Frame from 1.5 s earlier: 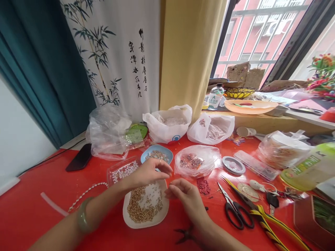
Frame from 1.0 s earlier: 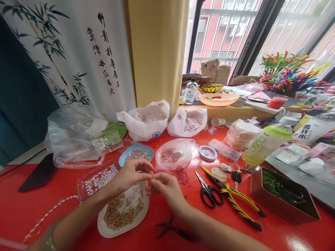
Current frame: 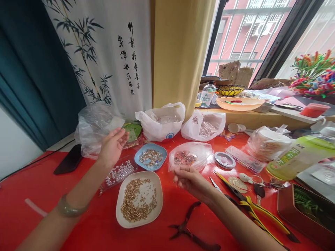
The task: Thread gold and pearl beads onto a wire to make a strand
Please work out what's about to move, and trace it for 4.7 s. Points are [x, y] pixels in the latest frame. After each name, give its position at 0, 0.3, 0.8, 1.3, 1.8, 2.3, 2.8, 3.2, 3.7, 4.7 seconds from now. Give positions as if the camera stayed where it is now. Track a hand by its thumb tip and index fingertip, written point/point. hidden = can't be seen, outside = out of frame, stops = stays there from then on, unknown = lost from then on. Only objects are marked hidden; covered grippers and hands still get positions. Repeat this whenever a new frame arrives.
thin beading wire with gold end: [157, 158] [172, 167] [173, 172] [171, 172] [171, 171] [171, 170] [172, 170] [172, 170] [172, 170] [175, 174]
left hand: [125, 132]/[122, 129] [166, 160]/[167, 159] [170, 171]/[172, 173] [170, 172]/[170, 173] [170, 170]/[170, 171] [170, 169]/[170, 169] [170, 169]/[171, 170] [170, 170]/[171, 170] [171, 170]/[171, 171] [175, 178]/[178, 182]
right hand: [175, 170]/[175, 173] [177, 166]/[175, 169] [173, 172]/[169, 176] [172, 175]/[172, 181] [174, 173]/[174, 177] [173, 172]/[174, 177] [174, 171]/[175, 176] [173, 171]/[175, 176] [173, 171]/[171, 176] [177, 167]/[176, 172]

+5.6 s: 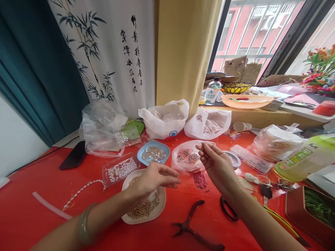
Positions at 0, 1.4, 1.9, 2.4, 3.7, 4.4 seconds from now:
thin beading wire with gold end: [188, 166] hidden hidden hidden [216, 160] [213, 164]
right hand: [204, 144]/[203, 145] [224, 135]/[225, 133] [223, 134]/[222, 133] [229, 135]/[229, 135] [238, 132]/[238, 132] [230, 134]/[228, 135]

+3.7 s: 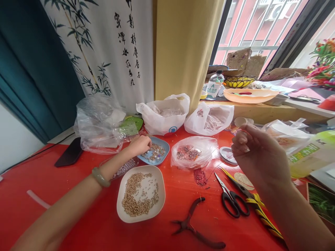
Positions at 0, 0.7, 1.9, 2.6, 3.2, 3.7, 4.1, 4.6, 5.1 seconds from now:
thin beading wire with gold end: [220, 158] [216, 162] hidden hidden hidden hidden hidden [173, 149] [171, 157]
left hand: [148, 148]/[150, 149] [149, 153]/[151, 154] [135, 150]/[138, 151] [145, 154]/[149, 158] [184, 151]/[189, 154] [190, 154]/[192, 156] [191, 162]/[205, 161] [176, 148]/[181, 149] [168, 147]/[172, 149]
right hand: [246, 128]/[246, 128] [236, 130]/[234, 130] [256, 125]/[249, 133] [233, 134]/[229, 136] [244, 131]/[239, 133] [235, 133]/[230, 136] [227, 134]/[223, 138] [182, 160]/[178, 157] [174, 166]/[171, 168]

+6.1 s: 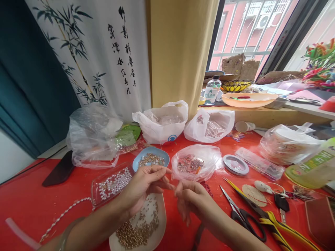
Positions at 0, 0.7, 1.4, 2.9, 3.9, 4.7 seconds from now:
thin beading wire with gold end: [173, 177] [172, 176] [173, 176] [173, 177] [167, 185] [184, 177]
left hand: [169, 170]/[172, 172] [167, 168]/[170, 171] [168, 168]/[171, 171] [169, 170]/[172, 174] [169, 170]/[172, 171] [182, 193]/[177, 192]
right hand: [177, 194]/[177, 197] [176, 191]/[177, 195] [176, 191]/[176, 196] [176, 192]/[177, 195] [176, 189]/[173, 193] [195, 142]/[194, 143]

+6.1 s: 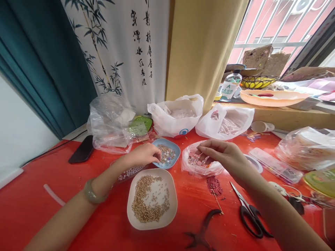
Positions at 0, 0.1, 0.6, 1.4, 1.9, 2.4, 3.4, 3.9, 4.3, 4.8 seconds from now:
thin beading wire with gold end: [212, 188] [213, 188] [212, 188] [216, 190] [217, 191] [209, 186] [210, 187] [211, 185] [212, 186] [208, 180]
white pearl bead: hidden hidden hidden hidden [179, 156] [180, 158] [182, 162] [187, 160] [190, 157] hidden
left hand: [158, 160]/[160, 163] [154, 158]/[156, 161] [143, 164]/[145, 164] [144, 156]/[144, 157] [179, 155]/[179, 152] [179, 157]/[178, 154] [183, 163]/[181, 159] [181, 160]/[180, 159] [179, 156]/[178, 156] [190, 173]/[187, 172]
right hand: [200, 148]/[198, 152] [199, 148]/[197, 154] [196, 150]/[195, 156] [195, 152]/[193, 158] [190, 156]/[189, 162] [187, 164]/[182, 169] [186, 167]/[183, 171] [180, 161]/[181, 163] [183, 159]/[180, 154] [200, 145]/[199, 150]

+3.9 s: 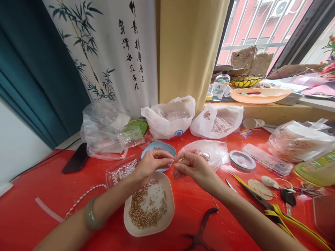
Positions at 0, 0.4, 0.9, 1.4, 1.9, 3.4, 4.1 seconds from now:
thin beading wire with gold end: [204, 184] [205, 185] [201, 178] [185, 155] [175, 158] stops
left hand: [175, 161]/[173, 160] [172, 158]/[172, 158] [183, 174]/[182, 172] [177, 163]/[176, 163] [170, 155]/[169, 154] [175, 159]/[174, 158] [176, 159]/[174, 159]
right hand: [173, 163]/[175, 164] [176, 160]/[174, 156] [191, 145]/[190, 150] [198, 145]/[197, 142] [176, 162]/[175, 168] [177, 163]/[177, 169] [177, 163]/[177, 170]

